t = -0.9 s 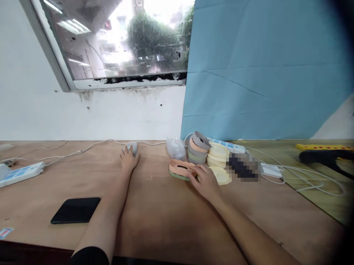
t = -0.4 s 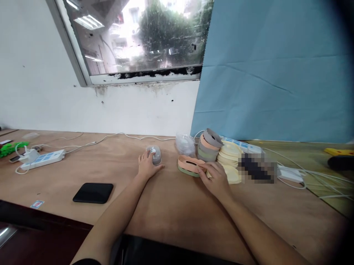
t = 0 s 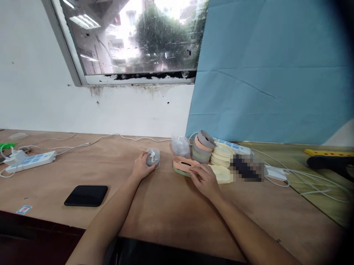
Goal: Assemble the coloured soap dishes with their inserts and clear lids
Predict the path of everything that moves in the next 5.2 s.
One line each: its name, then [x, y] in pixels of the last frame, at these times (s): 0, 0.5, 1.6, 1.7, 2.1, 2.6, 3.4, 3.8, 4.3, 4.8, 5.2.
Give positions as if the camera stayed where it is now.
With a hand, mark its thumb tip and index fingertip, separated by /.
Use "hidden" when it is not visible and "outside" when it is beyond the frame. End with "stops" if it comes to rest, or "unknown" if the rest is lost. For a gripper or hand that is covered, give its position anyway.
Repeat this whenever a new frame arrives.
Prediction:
grey soap dish: [153, 158] [156, 162] [156, 159] [156, 160] [155, 160] [155, 157] [170, 165] [170, 166] [174, 168] [169, 168] [171, 167]
clear plastic lid: [153, 155] [154, 150] [180, 136] [179, 139] [178, 140] hidden hidden hidden hidden hidden hidden
cream soap dish insert: hidden hidden hidden hidden hidden hidden [176, 162] [176, 163] [179, 166] [184, 165] [198, 157]
left hand: [155, 165]/[151, 155] [153, 157]/[151, 152] [160, 162]/[158, 155] [157, 160]/[155, 154] [156, 159]/[151, 153] [158, 161]/[152, 156] [175, 181]/[161, 154] [177, 183]/[163, 155] [177, 184]/[168, 157] [172, 181]/[169, 158] [174, 182]/[164, 156]
right hand: [192, 172]/[189, 170] [191, 172]/[188, 170] [187, 142]/[186, 144] [185, 137]/[184, 140] [180, 140]/[181, 139] [184, 166]/[181, 165] [177, 171]/[176, 166] [177, 173]/[175, 167] [178, 174]/[175, 167] [192, 164]/[188, 166] [212, 165]/[207, 163]

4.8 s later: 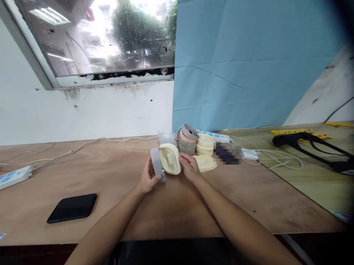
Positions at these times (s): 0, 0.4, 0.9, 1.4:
grey soap dish: [157, 164] [159, 163] [156, 160] [169, 154]
cream soap dish insert: [170, 159] [181, 150] [200, 159] [208, 160]
left hand: [161, 176]/[156, 154] [163, 177]/[152, 153] [162, 170]/[148, 152] [177, 166]/[156, 149]
right hand: [178, 157]/[174, 159] [195, 156]/[191, 155] [206, 165]/[202, 164] [179, 170]/[175, 162]

